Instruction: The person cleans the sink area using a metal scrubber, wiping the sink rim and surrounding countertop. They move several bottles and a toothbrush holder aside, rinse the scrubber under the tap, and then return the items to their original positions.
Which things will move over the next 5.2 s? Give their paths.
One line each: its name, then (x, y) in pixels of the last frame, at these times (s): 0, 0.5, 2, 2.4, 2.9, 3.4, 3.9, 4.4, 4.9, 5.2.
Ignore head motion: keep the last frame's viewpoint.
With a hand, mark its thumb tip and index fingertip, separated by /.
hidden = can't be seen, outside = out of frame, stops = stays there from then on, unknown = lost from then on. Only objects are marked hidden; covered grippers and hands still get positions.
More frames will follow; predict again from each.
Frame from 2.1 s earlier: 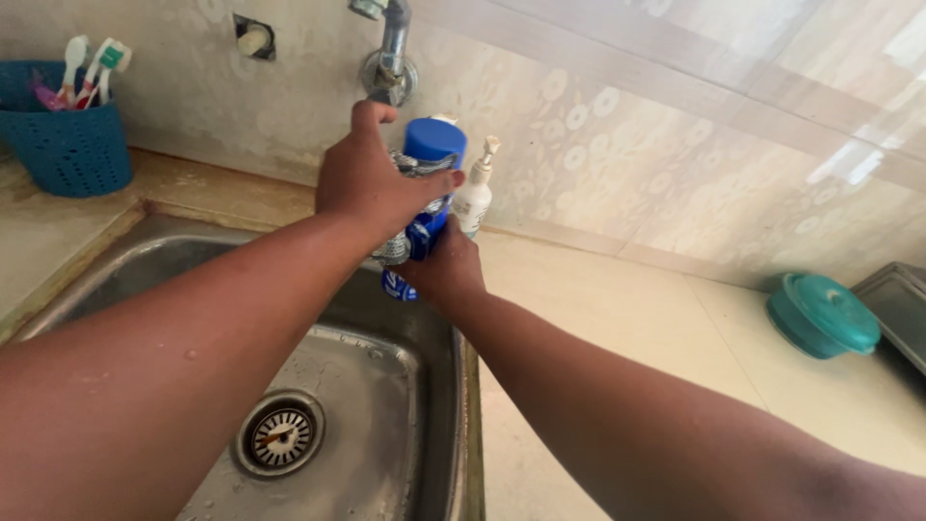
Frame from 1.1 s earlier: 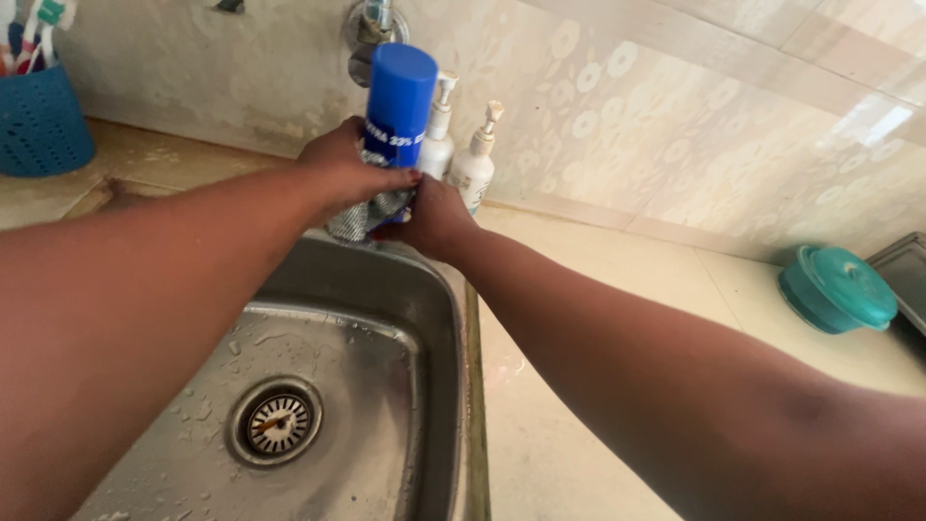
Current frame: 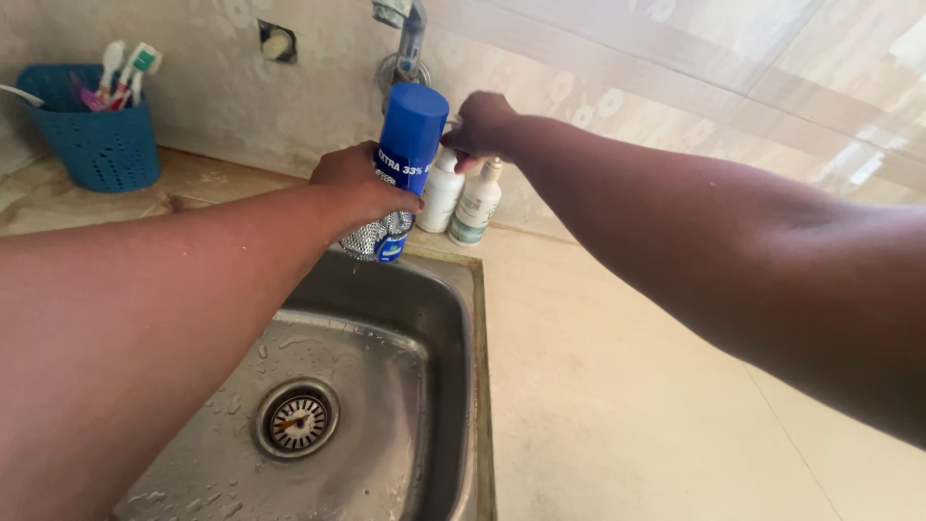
blue shaving foam can: (401, 174) (424, 156) (431, 149) stops
plain white pump bottle: (441, 188) (484, 230) (398, 216) (444, 214) (482, 195) (477, 176) (458, 187) stops
white pump bottle with teal label: (476, 201) (476, 201) (476, 201) (493, 195) (519, 213) (505, 204) (504, 206) (475, 211) stops
metal mesh scrubber: (373, 233) (400, 217) (370, 273) (418, 280) (427, 275) (437, 270) (446, 266) (303, 375) (25, 356) outside
left hand: (418, 211)/(390, 170) (444, 196)/(413, 151) (417, 253)/(398, 203) (457, 252)/(433, 205) (491, 227)/(456, 190) (463, 207)/(451, 189) (448, 275)/(430, 227) (321, 326)/(304, 285) (55, 282)/(1, 180) outside
right hand: (440, 144)/(463, 155) (493, 178)/(492, 177) (462, 218)/(497, 194) (471, 209)/(506, 184) (501, 234)/(523, 203) (484, 232)/(518, 204) (476, 232)/(515, 220) (457, 280)/(486, 254) (313, 311)/(326, 294) (180, 272)/(203, 250)

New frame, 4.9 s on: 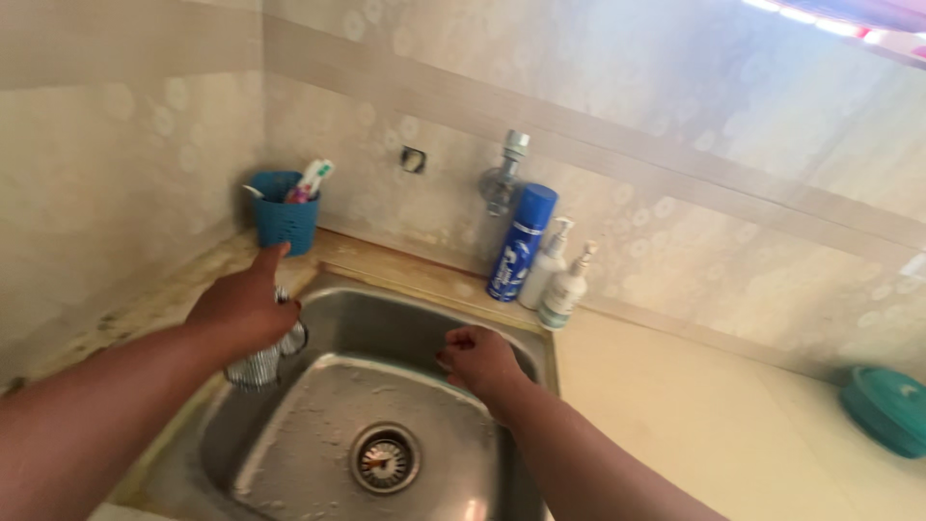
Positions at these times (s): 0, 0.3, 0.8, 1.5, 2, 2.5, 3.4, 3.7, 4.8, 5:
metal mesh scrubber: (266, 357) (222, 297) (230, 275) hidden hidden hidden hidden hidden hidden hidden
blue perforated toothbrush holder: (285, 217) (285, 217) (275, 216) (308, 293) (339, 368) (344, 368) (358, 368) (369, 349) (384, 327) (371, 315)
red toothpaste tube: hidden hidden hidden (311, 276) (303, 329) (340, 327) (399, 324) (405, 303) (379, 281) (382, 291)
red and white toothbrush: (313, 179) (313, 179) (295, 178) (326, 245) (320, 299) hidden hidden hidden (391, 239) (375, 228)
purple and pink toothbrush: (297, 195) (297, 195) (284, 198) (292, 296) (319, 355) (343, 317) (423, 305) (415, 286) (368, 243) (357, 230)
left hand: (296, 310)/(278, 244) (252, 268)/(249, 197) (264, 253)/(271, 205) (281, 319)/(285, 297) (297, 367)/(306, 357) (324, 341)/(332, 344) (367, 317)/(377, 312) (387, 285)/(381, 295) (344, 297)/(357, 284) (339, 285)/(349, 287)
right hand: (440, 354)/(446, 343) (365, 313)/(373, 301) (319, 311)/(327, 304) (294, 304)/(359, 260) (306, 369)/(331, 304) (335, 341)/(331, 297) (406, 291)/(395, 279) (413, 259)/(397, 253) (390, 247)/(429, 229) (375, 277)/(412, 294)

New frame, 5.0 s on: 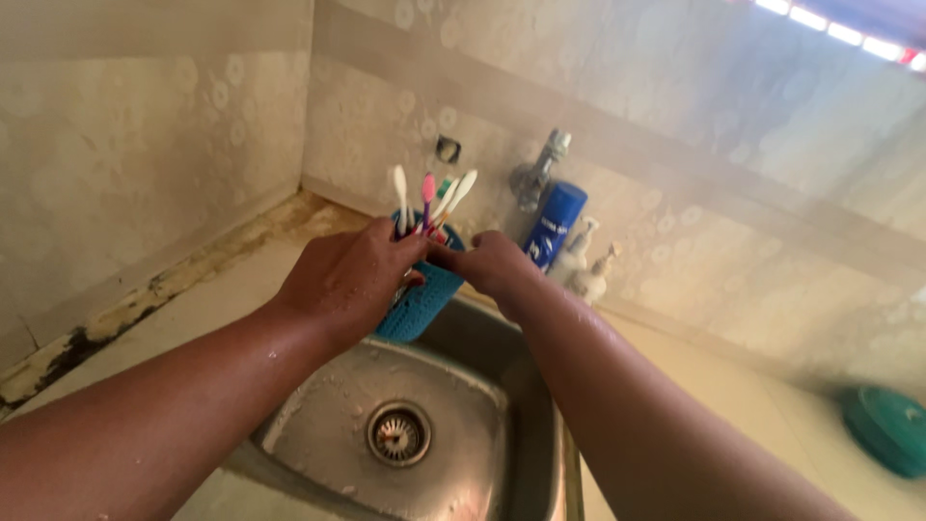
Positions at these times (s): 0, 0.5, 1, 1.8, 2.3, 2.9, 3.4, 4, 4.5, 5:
metal mesh scrubber: hidden hidden hidden hidden hidden hidden (455, 256) (478, 259) (476, 266) (438, 267)
blue perforated toothbrush holder: (421, 289) (432, 338) (420, 328) (412, 322) (423, 320) (481, 309) (478, 242) (515, 234) (516, 231) (478, 231)
red toothpaste tube: (448, 265) (450, 287) (444, 270) (436, 244) (448, 253) (493, 277) (577, 263) (563, 291) (559, 295) (535, 287)
white and dark purple toothbrush: (401, 200) (429, 249) (434, 232) (399, 209) (428, 206) (506, 224) (631, 235) (611, 256) (611, 258) (598, 262)
red and white toothbrush: (441, 205) hidden hidden (429, 210) (450, 210) (523, 231) (613, 245) (597, 269) (594, 271) (568, 259)
purple and pink toothbrush: (427, 205) (461, 257) (461, 238) (451, 219) (469, 218) (532, 246) (648, 257) (625, 279) (623, 282) (595, 269)
left hand: (423, 254)/(425, 258) (451, 292)/(435, 302) (431, 295)/(434, 290) (414, 295)/(414, 287) (421, 291)/(433, 280) (457, 303)/(455, 298) (459, 256)/(457, 245) (498, 245)/(495, 234) (499, 246)/(494, 229) (460, 244)/(458, 231)
right hand: (435, 252)/(464, 272) (441, 310)/(453, 272) (437, 279)/(475, 258) (407, 265)/(446, 229) (428, 270)/(441, 252) (475, 255)/(487, 258) (595, 236)/(597, 241) (575, 262)/(577, 267) (571, 266)/(573, 271) (545, 258)/(551, 260)

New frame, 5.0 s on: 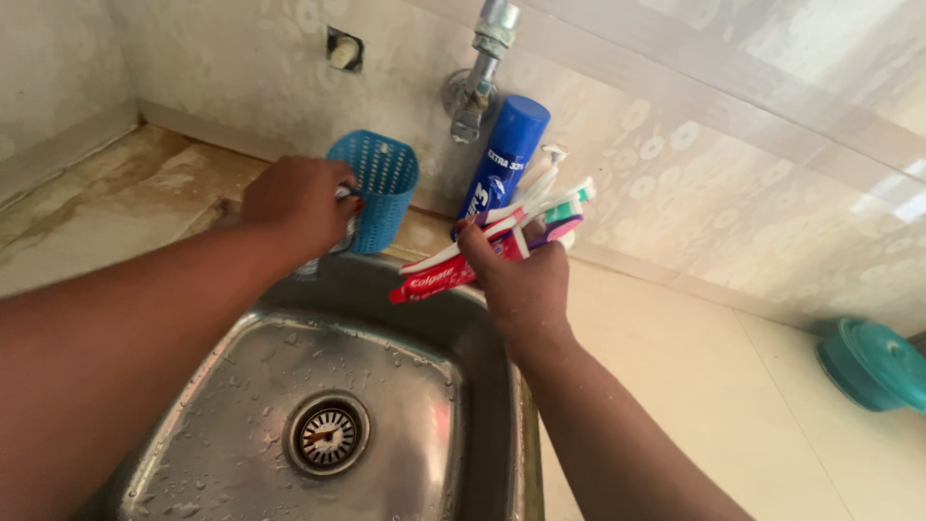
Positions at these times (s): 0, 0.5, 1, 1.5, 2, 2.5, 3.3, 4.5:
metal mesh scrubber: (330, 242) (383, 236) (327, 298) (270, 384) (296, 385) (283, 393) (242, 421) (195, 439)
blue perforated toothbrush holder: (370, 192) (426, 187) (396, 197) stops
red toothpaste tube: (454, 269) (465, 301) (417, 267) (346, 286) (347, 271) (296, 273) (277, 290) (233, 262)
orange and white toothbrush: hidden hidden hidden (400, 205) (415, 223) (428, 228) (331, 191) (331, 191)
white and dark purple toothbrush: (542, 225) (524, 232) (458, 181) (412, 201) (366, 221) (311, 244) (289, 257) (234, 230)
red and white toothbrush: (499, 227) (507, 256) (463, 189) (361, 202) (341, 203) (277, 211) (259, 228) (206, 187)
purple and pink toothbrush: (535, 239) (542, 268) (493, 211) (421, 209) (397, 199) (319, 202) (298, 223) (252, 175)
metal tongue cleaner: hidden hidden hidden (374, 314) (391, 316) (349, 294) (323, 323) (412, 227)
left hand: (356, 207)/(353, 188) (417, 203)/(401, 162) (407, 242)/(414, 233) (416, 310)/(395, 292) (414, 296)/(403, 288) (363, 280)/(354, 306) (346, 300)/(313, 337) (321, 279)/(286, 321)
right hand: (465, 229)/(477, 228) (472, 256)/(483, 257) (424, 212)/(437, 213) (361, 211)/(355, 244) (422, 222)/(401, 228) (425, 214)/(424, 214) (439, 158)/(441, 158) (476, 133)/(476, 148)

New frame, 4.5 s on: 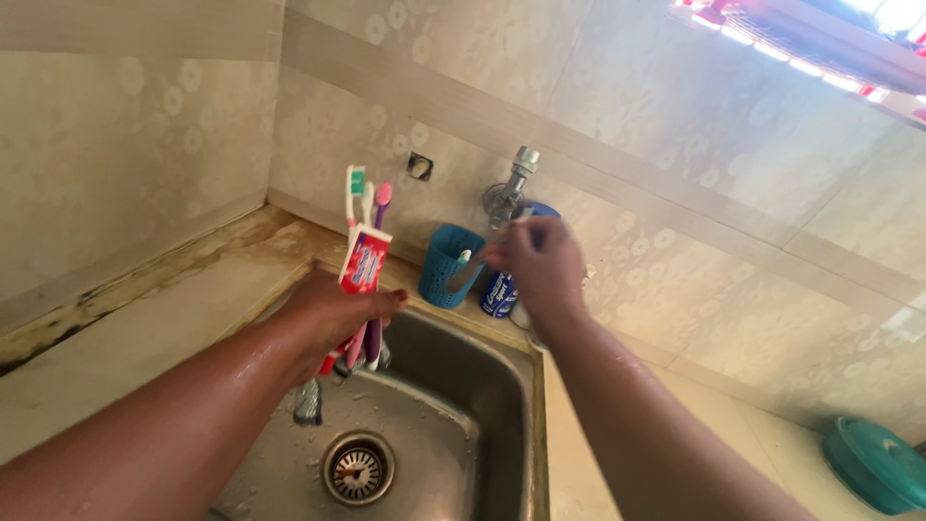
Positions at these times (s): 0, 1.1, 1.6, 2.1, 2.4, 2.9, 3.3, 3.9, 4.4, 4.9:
metal mesh scrubber: (315, 394) (299, 381) (369, 362) (362, 340) (372, 343) (330, 380) (338, 373) (383, 353) stops
red toothpaste tube: (356, 282) (357, 284) (405, 294) (390, 266) (380, 269) (360, 302) (364, 300) (413, 290) (383, 280) (384, 290)
white and dark purple toothbrush: (369, 260) (374, 276) (417, 309) (428, 259) (436, 246) (445, 187) (433, 227) stops
red and white toothbrush: (352, 236) (365, 239) (421, 257) (398, 243) (386, 263) (365, 303) (369, 298) (422, 287) (445, 235) (461, 213)
purple and pink toothbrush: (378, 232) (385, 241) (433, 262) (417, 234) (400, 247) (375, 279) (380, 270) (433, 269) (393, 287) (394, 294)
metal tongue cleaner: (470, 269) (453, 226) stops
left hand: (407, 299)/(379, 325) (401, 317)/(390, 327) (446, 326)/(422, 338) (431, 285)/(421, 303) (419, 262)/(424, 299) (395, 316)/(392, 339) (402, 316)/(398, 339) (443, 315)/(452, 328) (417, 301)/(429, 314) (416, 310)/(421, 322)
right hand: (512, 219)/(510, 228) (471, 254)/(459, 253) (453, 250)/(441, 251) (451, 225)/(458, 209) (452, 202)/(472, 178) (448, 167)/(457, 148) (463, 215)/(470, 189) (447, 248)/(426, 252) (464, 201)/(460, 197) (472, 207)/(474, 198)

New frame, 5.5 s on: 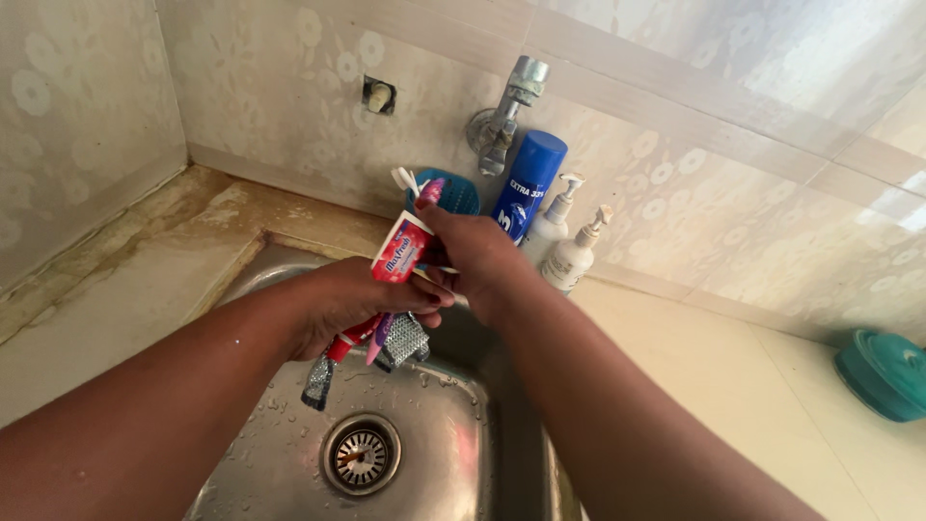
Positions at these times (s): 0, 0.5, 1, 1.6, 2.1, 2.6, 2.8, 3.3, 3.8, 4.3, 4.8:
white pump bottle with teal label: (569, 259) (569, 259) (569, 259) (569, 259) (569, 259) (569, 259) (569, 259) (570, 266) (522, 274) (359, 270) (280, 195)
metal mesh scrubber: (383, 347) (344, 352) (362, 351) (337, 250) (392, 181) (340, 286) (333, 319) (379, 347) (369, 373) (298, 351) (250, 247)
red toothpaste tube: (388, 269) (333, 281) (355, 288) (376, 170) (406, 189) (434, 208) stops
purple and pink toothbrush: (408, 265) (462, 118) (476, 195) (442, 203) stops
left hand: (444, 300)/(446, 296) (389, 269)/(387, 305) (387, 252)/(412, 297) (376, 153)/(363, 202) (464, 122)/(422, 135) (394, 220)/(376, 236) (409, 266)/(370, 271) (443, 292)/(424, 314) (446, 321)/(420, 312) (370, 298)/(350, 267) (313, 201)/(290, 195)
right hand: (426, 208)/(416, 232) (448, 116)/(446, 100) (480, 203)/(490, 170) (478, 244)/(479, 231) (471, 262)/(475, 245) (468, 254)/(468, 246) (485, 250)/(483, 240) (563, 267)/(637, 255) (494, 283)/(538, 266) (346, 316)/(371, 256) (313, 257)/(336, 214)

